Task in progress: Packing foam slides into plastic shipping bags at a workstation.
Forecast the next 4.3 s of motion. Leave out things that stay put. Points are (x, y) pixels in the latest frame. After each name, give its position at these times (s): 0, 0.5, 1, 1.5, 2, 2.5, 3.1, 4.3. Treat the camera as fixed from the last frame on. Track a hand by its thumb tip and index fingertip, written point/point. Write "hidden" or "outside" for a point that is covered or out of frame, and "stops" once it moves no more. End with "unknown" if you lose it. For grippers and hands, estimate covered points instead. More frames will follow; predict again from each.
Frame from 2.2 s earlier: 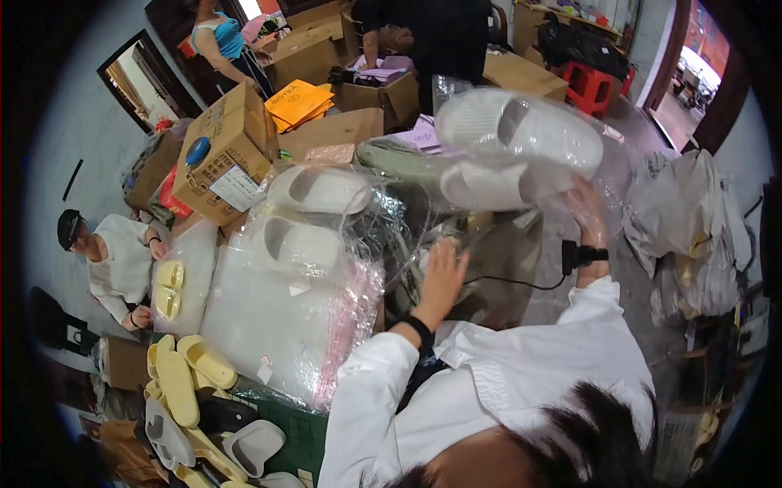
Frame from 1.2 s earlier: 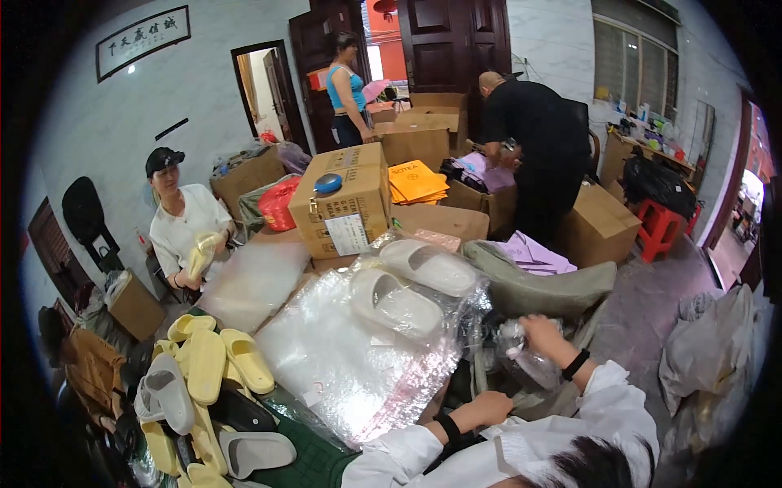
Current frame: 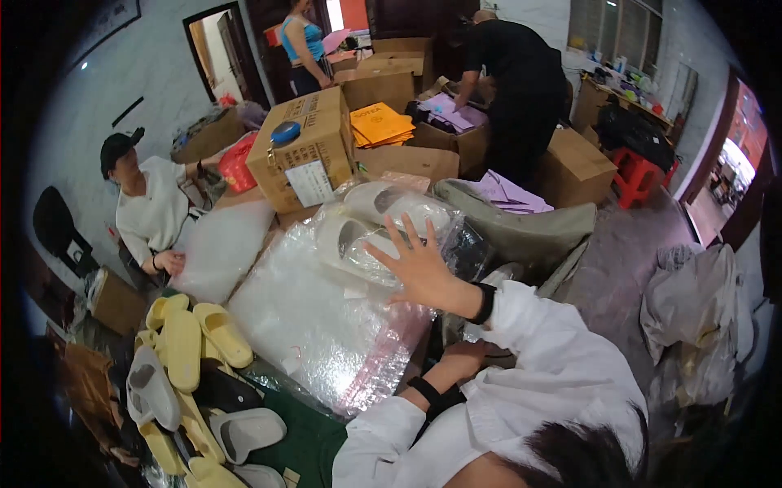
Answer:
bagged pair of white slides: (381, 229) (411, 213) (515, 250) (483, 285) hidden hidden hidden hidden
bagged pair of yellow slides: (359, 217) (359, 217) (359, 217) (359, 217) (359, 217) (359, 217) (366, 208) (482, 327)
bagged pair of black slides: (464, 250) (464, 250) (464, 250) (464, 250) (464, 250) (413, 239) (429, 214) (492, 279)
left hand: (484, 358)/(488, 348) (476, 358)/(475, 357) (480, 358)/(491, 346) (483, 359)/(501, 341) (483, 360)/(491, 352) (477, 359)/(491, 346) (474, 360)/(473, 358) (480, 361)/(494, 353)
right hand: (390, 293)/(369, 246) (475, 196)/(468, 198) (546, 238)/(548, 233) (485, 335)/(478, 327) (399, 211)/(411, 184) (431, 217)/(435, 212) (444, 178)/(446, 179) (497, 305)/(489, 289)

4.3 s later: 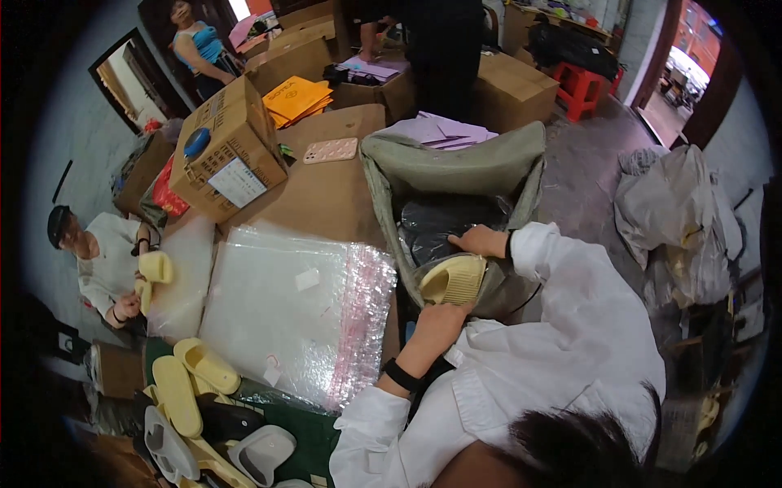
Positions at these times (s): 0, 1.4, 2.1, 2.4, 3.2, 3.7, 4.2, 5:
bagged pair of black slides: (450, 226) hidden hidden hidden hidden (428, 246) stops
pair of light grey slides: (169, 445) (169, 445) (169, 445) (171, 444) (148, 442) (285, 351) (320, 293) (304, 300)
clear plastic bag: (297, 315) (297, 315) (297, 315) (297, 315) (297, 315) (297, 315) (297, 315) (280, 319)
left hand: (458, 317)/(470, 304) (370, 291)/(330, 264) (301, 369)/(289, 355) (160, 442)/(149, 455) (162, 465)/(147, 470) (285, 389)/(245, 394) (346, 366)/(331, 349) (358, 357)/(337, 344)
right hand: (463, 250)/(450, 236) (183, 348)/(153, 332) (298, 340)/(280, 334) (337, 334)/(323, 331) (317, 361)/(286, 353) (326, 338)/(300, 305) (327, 247)/(311, 224) (309, 315)/(300, 301)

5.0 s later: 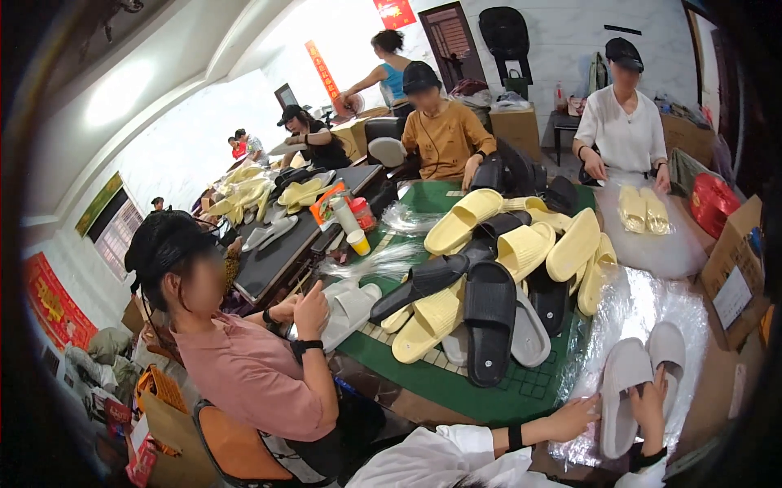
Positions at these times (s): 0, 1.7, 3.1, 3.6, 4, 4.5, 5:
pair of light grey slides: (643, 384) (670, 383) (649, 371) (650, 364) (650, 364) (661, 357) (678, 374)
clear plastic bag: (633, 360) (649, 376) (663, 381) (667, 380) (670, 379) (676, 376) (701, 391)
left hand: (581, 431)/(597, 413) (600, 460)/(632, 454) (579, 421)/(588, 387) (585, 422)/(591, 387) (576, 422)/(590, 386) (576, 418)/(591, 384) (603, 432)/(618, 392)
right hand: (632, 391)/(643, 381) (659, 410)/(678, 395) (605, 429)/(630, 401) (623, 422)/(636, 408) (592, 430)/(604, 412) (597, 432)/(607, 418) (610, 439)/(615, 425)

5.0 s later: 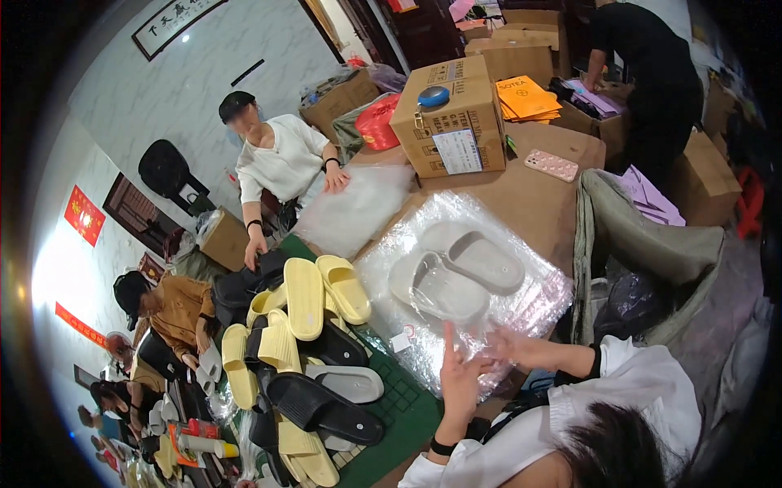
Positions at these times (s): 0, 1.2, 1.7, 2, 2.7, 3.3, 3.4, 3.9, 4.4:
pair of light grey slides: (456, 273) (506, 258) stops
clear plastic bag: (464, 283) (487, 310) stops
pair of black slides: (310, 414) (310, 414) (310, 414) (310, 414) (294, 414) (389, 372) (425, 362) (454, 270) (467, 327)
left hand: (481, 353)/(450, 326) (458, 352)/(440, 332) (344, 407)/(304, 403) (320, 429)/(263, 429) (288, 418)/(275, 405) (361, 387)/(351, 366) (392, 366)/(386, 343) (442, 317)/(432, 293) (457, 345)/(430, 318)
right hand: (493, 347)/(487, 332) (561, 271)/(541, 264) (506, 331)/(497, 333) (509, 356)/(496, 348) (453, 121)/(452, 118) (442, 99)/(439, 80) (442, 101)/(436, 80) (442, 418)/(362, 418) (415, 129)/(420, 119)

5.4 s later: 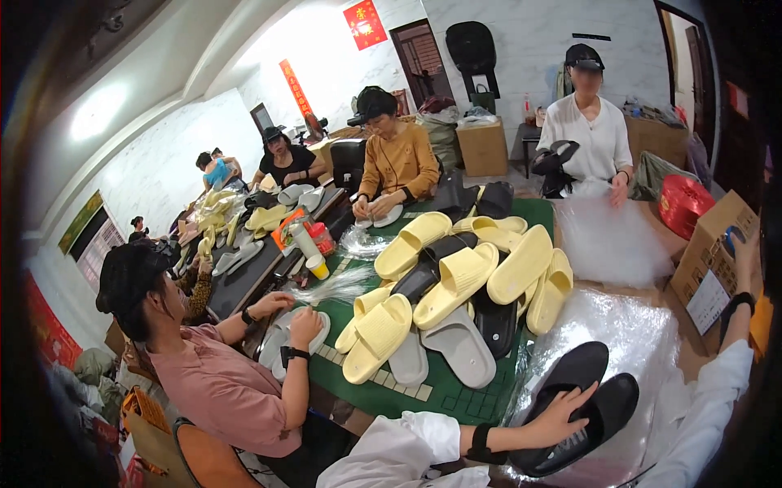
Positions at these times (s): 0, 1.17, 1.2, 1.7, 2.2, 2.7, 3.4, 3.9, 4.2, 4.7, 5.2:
pair of black slides: (577, 405) (576, 411) (569, 410) (577, 411) (582, 411) (597, 401) (599, 387) (634, 429) (619, 454) (575, 484) (588, 466)
clear plastic bag: (605, 360) (605, 360) (605, 360) (605, 360) (605, 360) (605, 360) (605, 360) (605, 360) (592, 386) (595, 383) (596, 381)
left hand: (586, 421)/(596, 380) (553, 446)/(564, 400) (550, 444)/(560, 399) (552, 442)/(563, 405) (549, 436)/(555, 398) (558, 432)/(559, 407) (534, 450)/(542, 442) (544, 448)/(564, 428) (544, 439)/(563, 418) (542, 418)/(563, 400) (558, 415)/(573, 397)
right hand: (745, 221)/(758, 212) (712, 282)/(715, 256) (698, 295)/(698, 271) (592, 419)/(605, 393) (610, 413)/(618, 381) (613, 401)/(621, 387) (595, 378)/(610, 375) (645, 432)/(651, 409) (634, 470)/(640, 446) outside/(591, 484) (600, 487)/(611, 461)

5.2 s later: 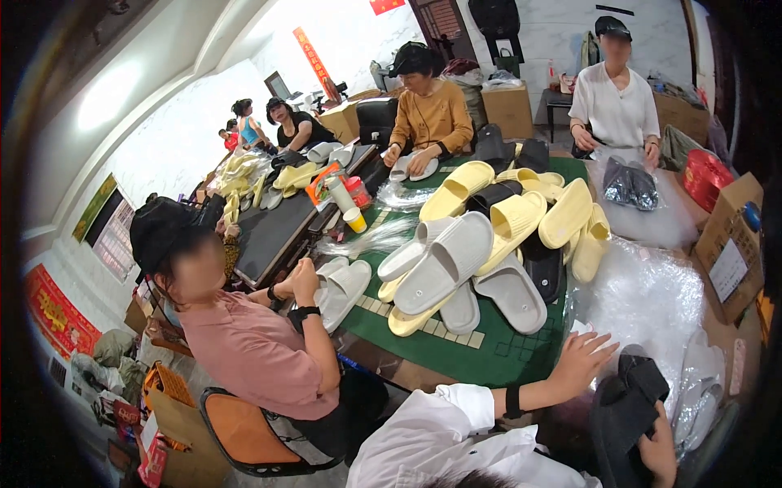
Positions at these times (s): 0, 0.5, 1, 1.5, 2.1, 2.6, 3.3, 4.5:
pair of black slides: (628, 415) (640, 382) (646, 356) (641, 359) (630, 355) (642, 339) (645, 333) (639, 329)
left hand: (602, 361)/(616, 342) (612, 395)/(628, 382) (610, 396)/(626, 361) (610, 415)/(627, 405) (585, 388)/(593, 344) (587, 394)/(600, 363) (588, 413)/(599, 404) (578, 388)/(578, 394)
right hand: (638, 439)/(647, 412) (636, 417)/(648, 394) (630, 396)/(644, 383) (626, 395)/(641, 386) (623, 382)/(638, 368) (638, 369)/(659, 350) (640, 346)/(654, 341) (674, 339)/(676, 307)

